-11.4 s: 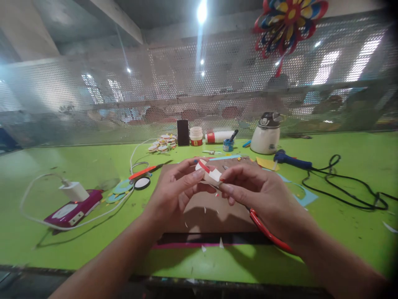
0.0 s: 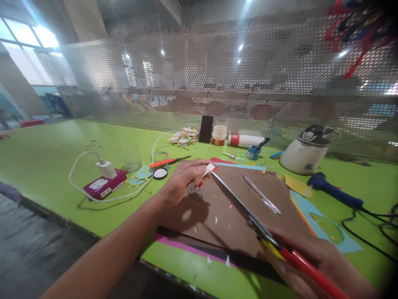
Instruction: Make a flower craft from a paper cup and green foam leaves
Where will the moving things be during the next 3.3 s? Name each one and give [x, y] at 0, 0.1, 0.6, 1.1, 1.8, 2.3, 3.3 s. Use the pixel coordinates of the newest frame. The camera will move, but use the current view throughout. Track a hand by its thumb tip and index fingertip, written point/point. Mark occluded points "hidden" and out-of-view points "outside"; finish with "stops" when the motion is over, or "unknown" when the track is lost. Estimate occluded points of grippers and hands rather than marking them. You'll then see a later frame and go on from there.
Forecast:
red and white paper cup base: [207, 173] [208, 173] [212, 167] stops
large scissors with red and yellow handles: [264, 233] [265, 232] [262, 228] [262, 228] [260, 225] stops
left hand: [207, 168]/[214, 173] [208, 170]/[214, 169] [214, 172]/[215, 158] [216, 172]/[213, 157] [216, 168]/[212, 160] [215, 170]/[214, 164] [217, 170]/[216, 164]
right hand: [271, 251]/[252, 232] [270, 248]/[250, 231] [272, 248]/[255, 221] [275, 246]/[255, 215] [276, 247]/[258, 216] [275, 249]/[260, 213] [280, 251]/[263, 215]

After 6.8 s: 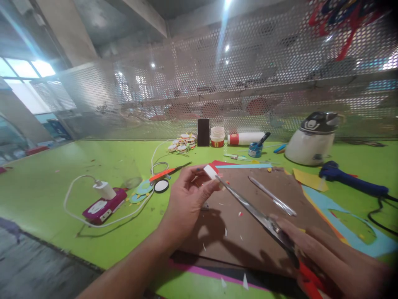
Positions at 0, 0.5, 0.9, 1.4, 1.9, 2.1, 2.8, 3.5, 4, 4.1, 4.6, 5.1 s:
red and white paper cup base: [211, 173] [211, 174] [210, 173] [208, 173] [209, 173] [207, 171] [214, 176] [223, 183] [241, 202] [240, 200] [237, 198] [222, 180]
large scissors with red and yellow handles: hidden hidden hidden [271, 222] [274, 221] [287, 203] [292, 210] [277, 220] [288, 239] stops
left hand: [219, 181]/[212, 171] [215, 180]/[213, 167] [211, 175]/[206, 163] [210, 175]/[200, 163] [212, 175]/[201, 166] [207, 172]/[199, 165] [216, 180]/[207, 168] [227, 201]/[212, 178] [243, 231]/[238, 194] [242, 230]/[240, 189] [240, 220]/[243, 187] [228, 198]/[219, 171]

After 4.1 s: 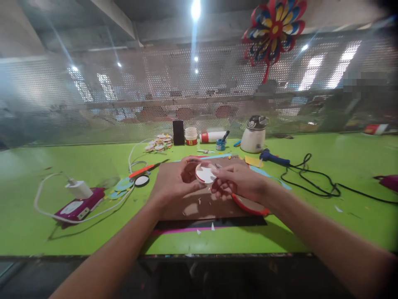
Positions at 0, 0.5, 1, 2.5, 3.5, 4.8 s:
red and white paper cup base: [206, 173] [205, 174] [194, 164] [202, 193] [202, 190] [202, 190]
left hand: [207, 187]/[205, 163] [207, 186]/[209, 165] [198, 172]/[191, 155] [201, 202]/[203, 182] [169, 156]/[170, 159] [152, 155]/[151, 157]
right hand: [210, 171]/[210, 185] [211, 175]/[210, 183] [210, 182]/[207, 171] [232, 162]/[234, 160] [262, 151]/[266, 148] [251, 153]/[253, 151]

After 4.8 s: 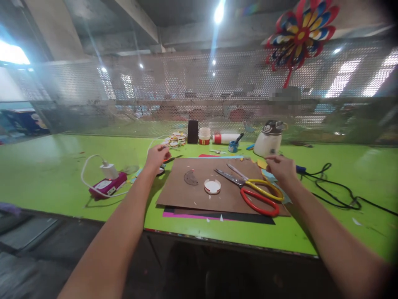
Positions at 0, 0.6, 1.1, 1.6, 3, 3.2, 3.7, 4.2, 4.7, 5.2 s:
large brown sheet: [218, 184] [218, 184] [216, 183] [221, 182] [227, 179] [225, 180] [223, 183] [237, 187] [247, 187] [247, 187]
light green sheet with round cutout: hidden hidden hidden [195, 188] [191, 189] [184, 193] [145, 199] [190, 193] [218, 182] [216, 175]
left hand: [170, 147]/[169, 150] [189, 176]/[191, 172] [191, 177]/[193, 171] [182, 175]/[185, 167] [182, 185]/[192, 182] [169, 190]/[177, 191] [115, 199]/[133, 191] [165, 192]/[174, 184] [198, 184]/[199, 169] [214, 183]/[226, 184]
right hand: [264, 156]/[267, 154] [232, 191]/[228, 179] [243, 204]/[239, 208] [240, 201]/[239, 208] [232, 201]/[233, 204] [229, 208]/[232, 206] [228, 209]/[233, 208] [230, 197]/[225, 195] [235, 179]/[235, 192] [235, 174]/[233, 188]

